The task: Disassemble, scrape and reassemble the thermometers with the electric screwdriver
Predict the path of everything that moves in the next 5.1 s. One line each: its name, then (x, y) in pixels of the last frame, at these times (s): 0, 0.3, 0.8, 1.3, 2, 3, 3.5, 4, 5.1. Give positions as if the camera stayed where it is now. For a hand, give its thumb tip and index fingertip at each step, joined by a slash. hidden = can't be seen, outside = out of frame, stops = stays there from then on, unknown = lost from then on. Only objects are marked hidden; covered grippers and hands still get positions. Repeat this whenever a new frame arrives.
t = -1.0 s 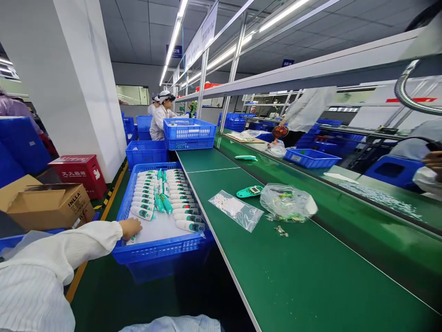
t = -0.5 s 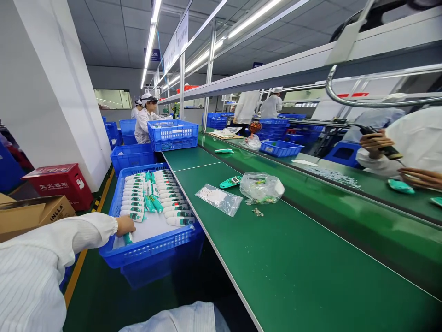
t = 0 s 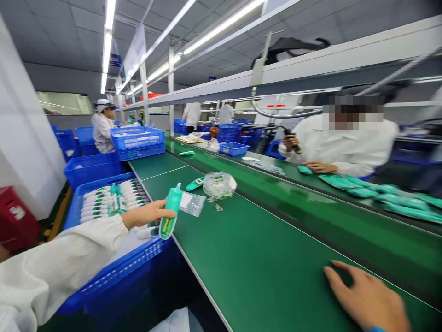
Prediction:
teal thermometer body: (171, 211) (295, 273) (346, 312) (373, 307) (376, 319) (375, 318) (382, 324) (346, 312) (379, 290)
white thermometer front cover: hidden hidden hidden (358, 296) (371, 318) (370, 318) (378, 324) (346, 311) (373, 281)
pair of green-yellow batteries: (167, 225) (318, 282) (372, 303) hidden hidden hidden hidden hidden (340, 285)
left hand: (174, 214)/(175, 214) (307, 265)/(311, 278) (357, 290)/outside (394, 330)/(380, 317) outside/(368, 314) (358, 327)/(365, 292) (358, 331)/(371, 299) (376, 327)/(364, 311) (322, 301)/(320, 287)
right hand: (330, 263)/(325, 264) (359, 297)/(355, 291) outside/(384, 294) outside/(392, 299) (441, 327)/(389, 304) (405, 314)/(391, 299) (409, 322)/(387, 307) (404, 313)/(397, 307) outside/(420, 315)

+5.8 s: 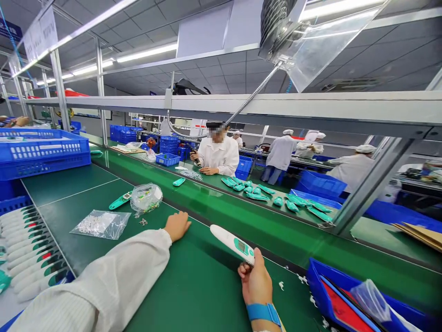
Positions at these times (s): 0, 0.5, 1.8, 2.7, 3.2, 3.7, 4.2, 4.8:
teal thermometer body: (236, 248) (233, 249) (221, 280) (163, 201) (205, 268) (234, 307) stops
white thermometer front cover: (233, 244) (231, 246) (221, 277) (163, 201) hidden hidden hidden hidden
left hand: (190, 222)/(186, 219) (167, 210)/(165, 208) (214, 309)/(224, 265) (161, 211)/(159, 204) (219, 272)/(217, 273) (230, 275)/(254, 313) (231, 277)/(247, 317) (233, 279)/(248, 320)
right hand: (255, 246)/(249, 254) (251, 246)/(247, 253) (230, 264)/(227, 277) (239, 300)/(229, 292) outside unknown

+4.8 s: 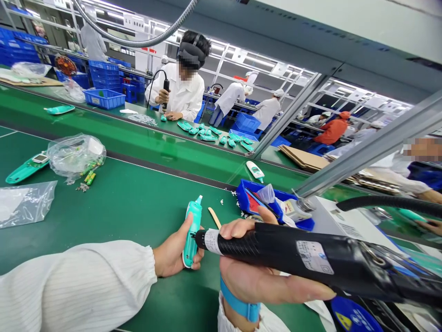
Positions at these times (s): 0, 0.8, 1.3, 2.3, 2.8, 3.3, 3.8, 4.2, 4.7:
teal thermometer body: (192, 232) (192, 231) (190, 230) (187, 226) (189, 228) (196, 236) (263, 204) (231, 218) (203, 222)
black electric screwdriver: (297, 253) (338, 281) (355, 295) (319, 305) (344, 325) outside outside outside (286, 311)
left hand: (194, 212)/(205, 235) (203, 222)/(205, 231) (207, 234)/(203, 231) (203, 237)/(198, 229) (206, 241)/(200, 232) (217, 260)/(207, 243) (272, 234)/(266, 223) (253, 230)/(239, 221) (213, 232)/(217, 243)
right hand: (341, 297)/(256, 215) outside/(290, 239) outside/(307, 249) outside/(269, 265) unknown

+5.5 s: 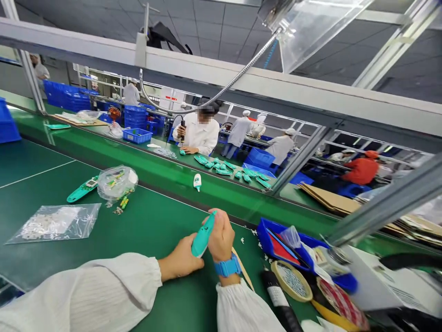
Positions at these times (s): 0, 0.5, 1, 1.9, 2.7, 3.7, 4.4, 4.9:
teal thermometer body: (203, 235) (199, 222) (195, 216) (176, 210) (213, 282) (214, 282) (218, 285) (218, 288)
white thermometer front cover: hidden hidden hidden (201, 224) (196, 232) stops
wooden-handled scraper: (244, 271) (244, 271) (244, 271) (244, 271) (244, 271) (243, 260) (276, 310) (275, 308)
left hand: (203, 262)/(206, 248) (203, 243)/(197, 235) (195, 239)/(194, 228) (188, 221)/(184, 219) (223, 278)/(219, 236) (212, 296)/(218, 275) (225, 301)/(225, 277) (224, 304)/(224, 275)
right hand: (219, 210)/(208, 211) (218, 204)/(203, 204) (212, 199)/(199, 202) (197, 235)/(192, 231) (251, 272)/(234, 275) (243, 266)/(248, 273) (273, 300)/(263, 309) (259, 297)/(249, 300)

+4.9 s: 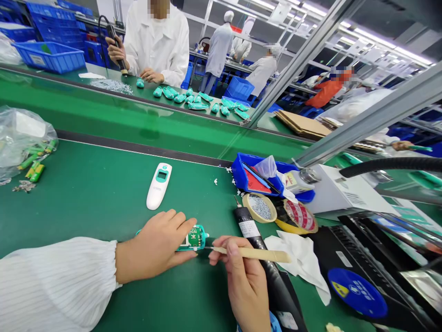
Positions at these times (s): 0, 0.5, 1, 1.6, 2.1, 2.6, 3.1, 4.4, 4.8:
teal thermometer body: (188, 239) (187, 240) (187, 240) (189, 239) (190, 239) (188, 248) (189, 251) (189, 252) (189, 254)
wooden-handled scraper: (250, 253) (236, 250) (243, 246) (237, 228) (236, 229) (252, 243) (247, 252) (259, 271) (255, 271)
left hand: (194, 254)/(195, 223) (186, 250)/(195, 224) (187, 251)/(191, 230) (187, 254)/(190, 228) (187, 251)/(190, 230) (184, 262)/(193, 234) (188, 266)/(196, 235) (186, 270)/(197, 242) (184, 269)/(197, 242)
right hand: (232, 243)/(221, 248) (215, 243)/(205, 247) (224, 237)/(213, 241) (217, 221)/(209, 225) (211, 221)/(206, 226) (232, 232)/(220, 235) (225, 240)/(217, 243) (230, 250)/(221, 250) (227, 253)/(218, 254)

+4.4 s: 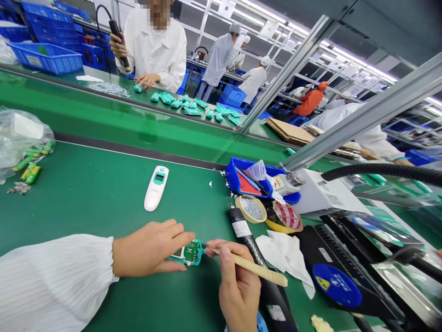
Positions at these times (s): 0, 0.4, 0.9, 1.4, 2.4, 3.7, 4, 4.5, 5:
wooden-handled scraper: (250, 266) (247, 266) (247, 267) (244, 263) (237, 254) (229, 255) (227, 254) (252, 283) (241, 278)
right hand: (224, 248)/(216, 248) (221, 250)/(213, 252) (221, 252)/(212, 253) (218, 248)/(211, 249) (210, 243)/(204, 244) (204, 241)/(197, 243) (200, 240)/(194, 243) (229, 266)/(217, 269) (218, 265)/(207, 268)

